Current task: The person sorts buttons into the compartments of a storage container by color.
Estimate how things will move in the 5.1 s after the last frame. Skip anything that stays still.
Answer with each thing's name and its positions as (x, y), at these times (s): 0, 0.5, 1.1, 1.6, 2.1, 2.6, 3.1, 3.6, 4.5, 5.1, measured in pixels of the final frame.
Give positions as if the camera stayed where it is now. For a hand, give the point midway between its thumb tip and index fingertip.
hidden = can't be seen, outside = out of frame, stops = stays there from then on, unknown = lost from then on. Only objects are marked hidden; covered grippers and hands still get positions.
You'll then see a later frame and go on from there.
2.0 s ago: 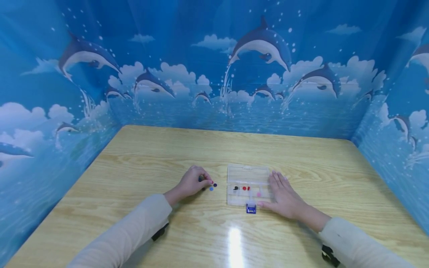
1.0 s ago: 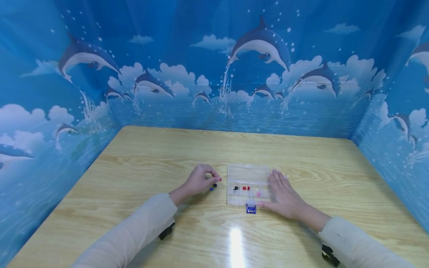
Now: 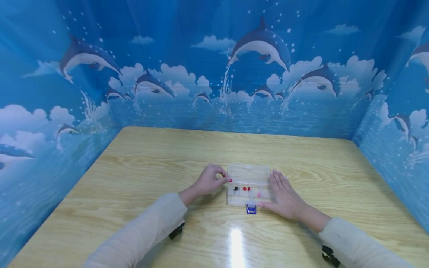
bright pink button: (231, 180) (239, 181) (246, 183) (252, 186) (258, 188) stops
left hand: (229, 180) (237, 181) (244, 184) (250, 186) (255, 187) (256, 189) (254, 184) (245, 178) (231, 171) (226, 175)

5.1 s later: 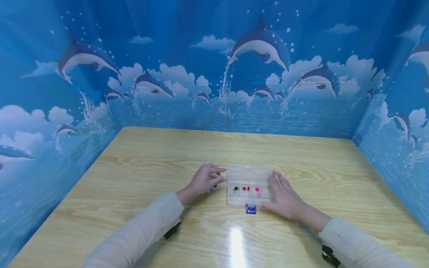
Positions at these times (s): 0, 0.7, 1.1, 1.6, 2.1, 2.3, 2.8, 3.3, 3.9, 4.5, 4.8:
dark navy button: (215, 186) hidden hidden hidden hidden (215, 186) (215, 185) (216, 183) (218, 181) (223, 180) (227, 181)
left hand: (225, 175) (219, 180) (217, 182) (216, 186) (215, 186) (215, 186) (214, 184) (215, 182) (216, 181) (220, 180) (224, 181)

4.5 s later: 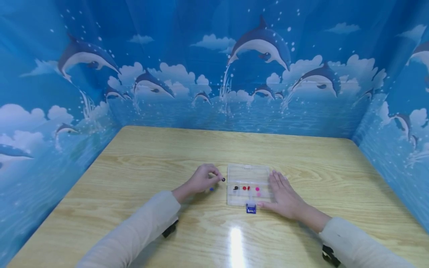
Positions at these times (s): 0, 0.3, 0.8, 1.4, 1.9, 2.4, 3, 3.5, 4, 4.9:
dark navy button: (223, 179) (227, 181) (232, 181) (240, 181) (244, 181) (252, 183) (262, 186) (267, 188) (268, 191) (266, 195)
left hand: (221, 179) (224, 180) (230, 180) (237, 180) (242, 181) (251, 182) (260, 185) (265, 187) (268, 190) (261, 190)

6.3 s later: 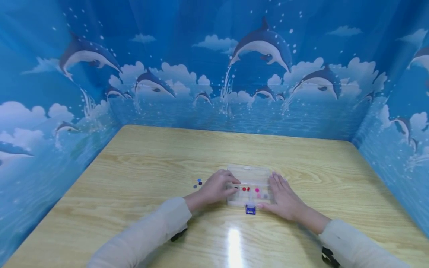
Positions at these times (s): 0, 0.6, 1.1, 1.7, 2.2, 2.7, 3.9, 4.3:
left hand: (239, 188) (226, 180) (216, 178) (206, 179) (203, 183) stops

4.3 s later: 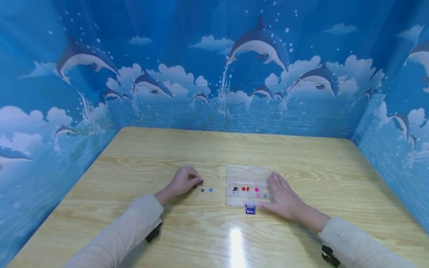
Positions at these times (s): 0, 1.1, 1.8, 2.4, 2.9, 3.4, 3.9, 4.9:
dark navy button: (201, 182) (210, 181) (220, 181) (229, 180) (235, 181) (240, 182) (246, 183) (260, 187)
left hand: (201, 181) (208, 181) (218, 180) (227, 179) (233, 181) (239, 181) (245, 182) (259, 186)

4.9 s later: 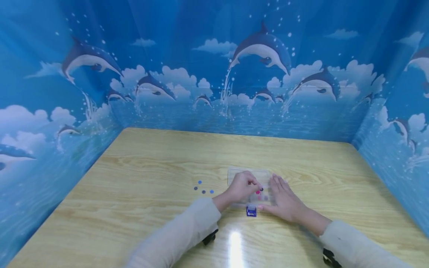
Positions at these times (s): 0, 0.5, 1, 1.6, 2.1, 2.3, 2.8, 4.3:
dark navy button: (261, 189) (267, 192) (269, 195) (264, 191) stops
left hand: (260, 188) (267, 192) (269, 194) (266, 188) (259, 182) (256, 181) (251, 181) (226, 180)

